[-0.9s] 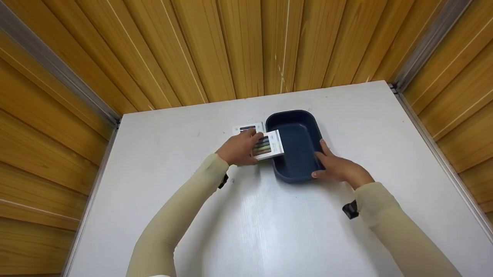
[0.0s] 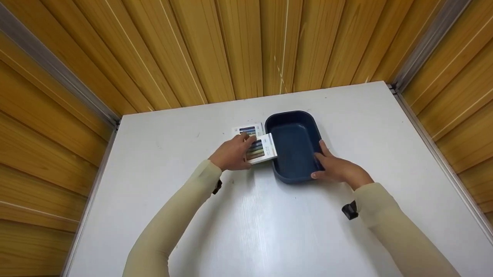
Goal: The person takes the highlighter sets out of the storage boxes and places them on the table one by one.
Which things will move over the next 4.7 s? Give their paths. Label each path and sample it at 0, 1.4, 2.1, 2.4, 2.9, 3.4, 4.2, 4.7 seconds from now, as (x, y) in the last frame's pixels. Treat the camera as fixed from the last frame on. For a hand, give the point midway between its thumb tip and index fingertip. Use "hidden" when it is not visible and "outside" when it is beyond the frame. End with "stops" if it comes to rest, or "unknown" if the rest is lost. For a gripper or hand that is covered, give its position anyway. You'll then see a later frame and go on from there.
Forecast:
white box of highlighters: (260, 149) (252, 166) (258, 172) stops
left hand: (258, 154) (252, 168) (256, 175) stops

